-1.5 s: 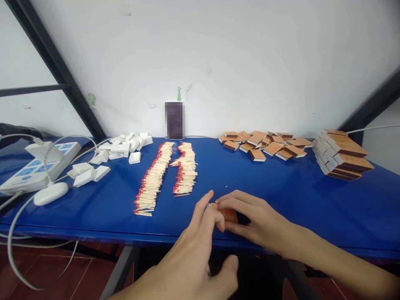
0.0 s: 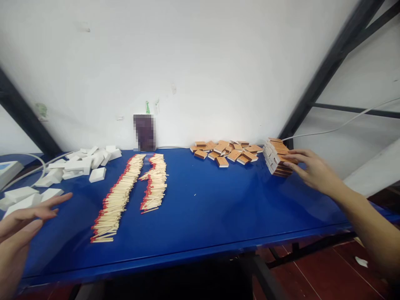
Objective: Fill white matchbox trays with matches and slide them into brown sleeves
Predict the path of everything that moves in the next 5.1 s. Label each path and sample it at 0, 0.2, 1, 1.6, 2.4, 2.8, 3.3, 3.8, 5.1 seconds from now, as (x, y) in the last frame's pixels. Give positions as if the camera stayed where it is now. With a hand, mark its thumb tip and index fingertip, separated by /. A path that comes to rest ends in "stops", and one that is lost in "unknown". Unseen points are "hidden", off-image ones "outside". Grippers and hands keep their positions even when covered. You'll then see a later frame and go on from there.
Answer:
empty white matchbox tray: hidden hidden hidden (79, 178) (170, 241) (170, 246) (169, 250) (162, 246) (173, 251)
right hand: (284, 161)/(281, 160) (285, 160)/(283, 157) (214, 169)/(210, 166) (208, 178)/(200, 179) (155, 204)/(159, 204) (154, 200)/(160, 204) (153, 220)/(162, 225) (153, 220)/(159, 225) (158, 216)/(162, 218)

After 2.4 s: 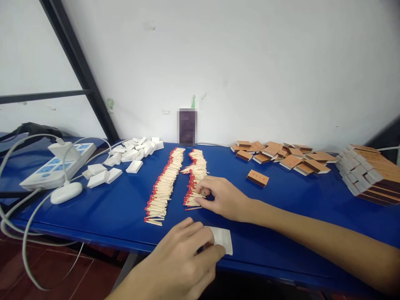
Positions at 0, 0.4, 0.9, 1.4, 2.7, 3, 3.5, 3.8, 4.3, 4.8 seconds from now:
empty white matchbox tray: (219, 241) (219, 246) (220, 250) (212, 244) (224, 253) (225, 243) (226, 224) (227, 226) stops
left hand: (210, 253)/(222, 253) (212, 257)/(220, 258) (211, 265)/(223, 265) (210, 255)/(222, 253) (225, 265)/(225, 265) (221, 250)/(221, 244) (197, 252)/(195, 243) (194, 222)/(189, 219) (181, 223)/(191, 220) (180, 216)/(184, 216)
right hand: (198, 197)/(203, 199) (197, 194)/(203, 199) (198, 213)/(205, 220) (197, 213)/(202, 219) (203, 210)/(207, 214) (226, 240)/(218, 219) (228, 237)/(212, 214) (218, 241)/(203, 216) (219, 242)/(200, 216) (219, 246)/(200, 223)

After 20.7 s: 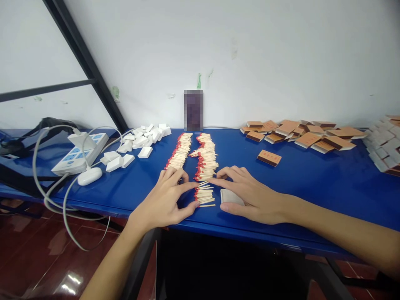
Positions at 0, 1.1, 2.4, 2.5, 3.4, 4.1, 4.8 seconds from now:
empty white matchbox tray: (233, 197) (232, 198) (233, 197) (233, 198) (233, 197) (234, 199) (241, 185)
left hand: (198, 202)/(201, 187) (200, 202)/(201, 185) (200, 202)/(203, 184) (200, 202)/(203, 183) (209, 213)/(202, 185) (210, 209)/(202, 188) (208, 204)/(206, 193)
right hand: (220, 207)/(206, 182) (221, 205)/(205, 181) (221, 205)/(206, 182) (221, 205)/(206, 182) (221, 206)/(206, 185) (224, 213)/(206, 192) (231, 192)/(219, 183)

